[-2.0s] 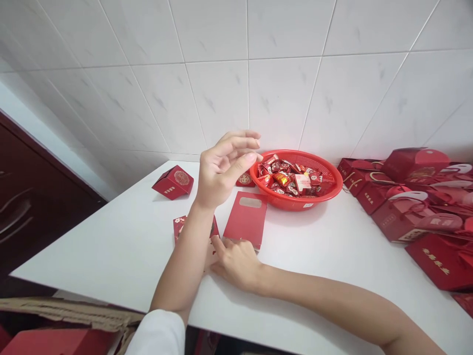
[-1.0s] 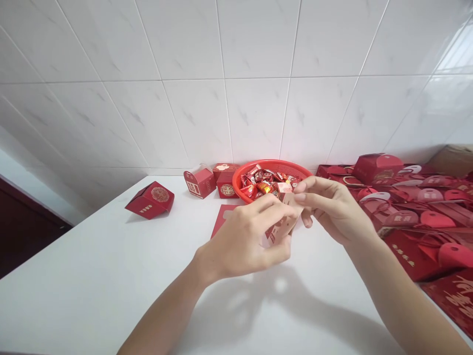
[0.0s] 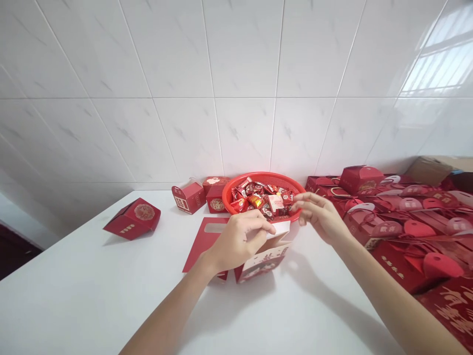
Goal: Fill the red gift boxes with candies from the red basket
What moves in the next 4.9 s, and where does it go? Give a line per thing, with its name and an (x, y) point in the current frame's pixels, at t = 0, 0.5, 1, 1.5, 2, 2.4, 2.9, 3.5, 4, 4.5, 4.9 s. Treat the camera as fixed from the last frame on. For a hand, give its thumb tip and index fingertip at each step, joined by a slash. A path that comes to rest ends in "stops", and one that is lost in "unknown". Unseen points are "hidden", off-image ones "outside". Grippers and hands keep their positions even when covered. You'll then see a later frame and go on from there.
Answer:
left hand: (267, 228)/(276, 238) (262, 227)/(272, 235) (263, 217)/(270, 215) (257, 204)/(261, 208) (256, 194)/(253, 190) (262, 194)/(255, 184) stops
right hand: (295, 202)/(295, 200) (271, 195)/(275, 195) (273, 187)/(276, 187) (272, 194)/(273, 194) (258, 196)/(252, 185) (270, 187)/(265, 181) (276, 218)/(274, 210) (266, 198)/(269, 196) (270, 190)/(277, 192) (279, 213)/(282, 211) (285, 192)/(283, 195)

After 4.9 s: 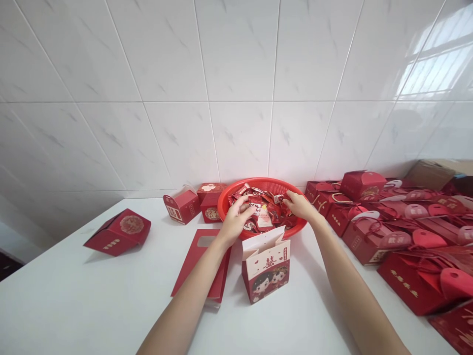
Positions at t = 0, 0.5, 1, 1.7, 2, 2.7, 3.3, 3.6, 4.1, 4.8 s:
handful of red wrapped candies: hidden hidden hidden hidden hidden (279, 189) (267, 201) (298, 192) (298, 196) (280, 220)
left hand: (258, 206)/(253, 196) (256, 207)/(252, 196) (257, 207)/(252, 195) (257, 206)/(254, 197) (257, 205)/(254, 197) (258, 206)/(252, 197) (256, 202)/(254, 204) (256, 206)/(256, 209) (271, 254)/(278, 249) (264, 262)/(273, 241)
right hand: (285, 200)/(283, 203) (276, 222)/(279, 220) (270, 224)/(274, 219) (271, 207)/(272, 203) (276, 197)/(275, 197) (268, 186)/(274, 192) (266, 195)/(271, 197) (292, 180)/(296, 184) (292, 185)/(294, 185) (261, 237)/(257, 230)

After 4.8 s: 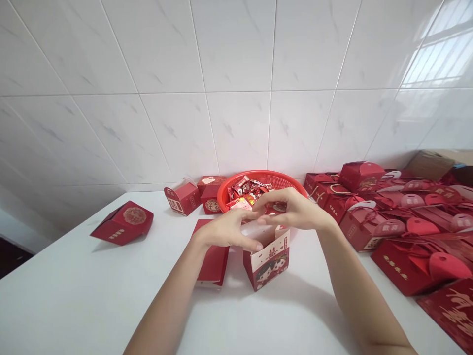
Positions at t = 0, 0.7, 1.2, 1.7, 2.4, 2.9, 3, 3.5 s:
left hand: (261, 248)/(269, 228) (257, 256)/(272, 232) (257, 257)/(273, 233) (256, 257)/(272, 232) (256, 256)/(273, 234) (257, 253)/(274, 234) (260, 251)/(274, 228) (246, 242)/(250, 241)
right hand: (257, 224)/(254, 217) (283, 176)/(280, 179) unknown

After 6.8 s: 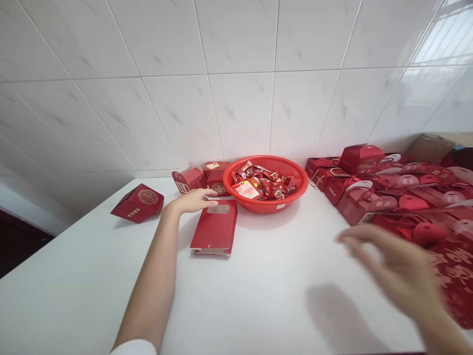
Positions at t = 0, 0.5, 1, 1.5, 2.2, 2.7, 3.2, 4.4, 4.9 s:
plain red gift box with window: (216, 228) (224, 229) (218, 234) (217, 233) (243, 238) (251, 224) (261, 234) stops
left hand: (218, 203)/(216, 196) (213, 218)/(205, 216) (203, 226)/(196, 220) (199, 227)/(193, 217) (246, 209)/(238, 211) (251, 196)/(251, 191) (244, 189)/(256, 185) (259, 171)/(259, 170) (260, 172)/(260, 173)
right hand: (319, 250)/(317, 250) (239, 247)/(246, 249) (241, 238)/(248, 233) (244, 245)/(248, 245) (249, 201)/(265, 210) (265, 164)/(268, 173) (269, 173)/(270, 174) (272, 163)/(273, 166) (267, 177)/(270, 177)

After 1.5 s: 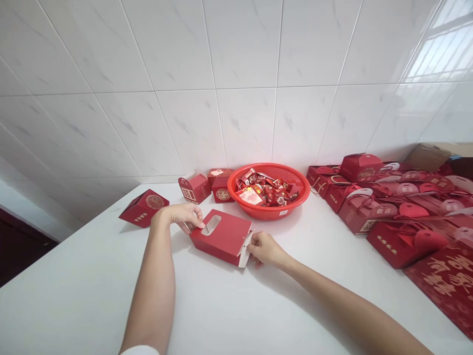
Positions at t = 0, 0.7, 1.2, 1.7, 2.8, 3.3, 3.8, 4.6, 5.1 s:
plain red gift box with window: (222, 238) (248, 242) (255, 230) (265, 239) stops
left hand: (205, 231)/(199, 222) (251, 214)/(243, 216) (256, 202)/(255, 197) (250, 194)/(261, 191) (263, 178)/(262, 177) (264, 179)/(263, 179) stops
right hand: (248, 250)/(252, 250) (254, 206)/(269, 215) (268, 171)/(271, 180) (272, 180)/(273, 180) (275, 170)/(275, 173) (270, 184)/(273, 184) (270, 183)/(273, 182) (272, 186)/(274, 185) (286, 194)/(284, 188)

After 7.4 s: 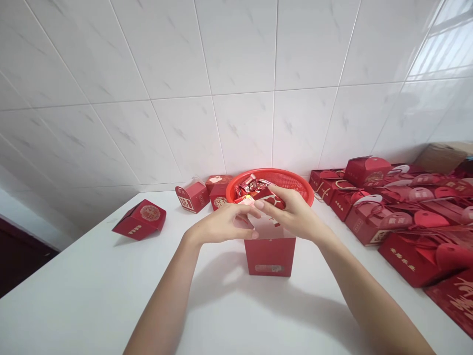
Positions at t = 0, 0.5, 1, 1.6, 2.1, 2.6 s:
handful of red wrapped candies: (272, 204) (271, 268) (271, 268) (277, 261) (278, 258) (279, 258)
left hand: (259, 236)/(264, 222) (259, 236)/(265, 220) (258, 233)/(267, 202) (257, 223)/(258, 227) (260, 226)/(257, 226) (260, 225)/(259, 229)
right hand: (256, 202)/(276, 209) (260, 200)/(270, 211) (280, 194)/(280, 197) (283, 216)/(290, 222) (290, 220)/(290, 217) (288, 217)/(295, 215)

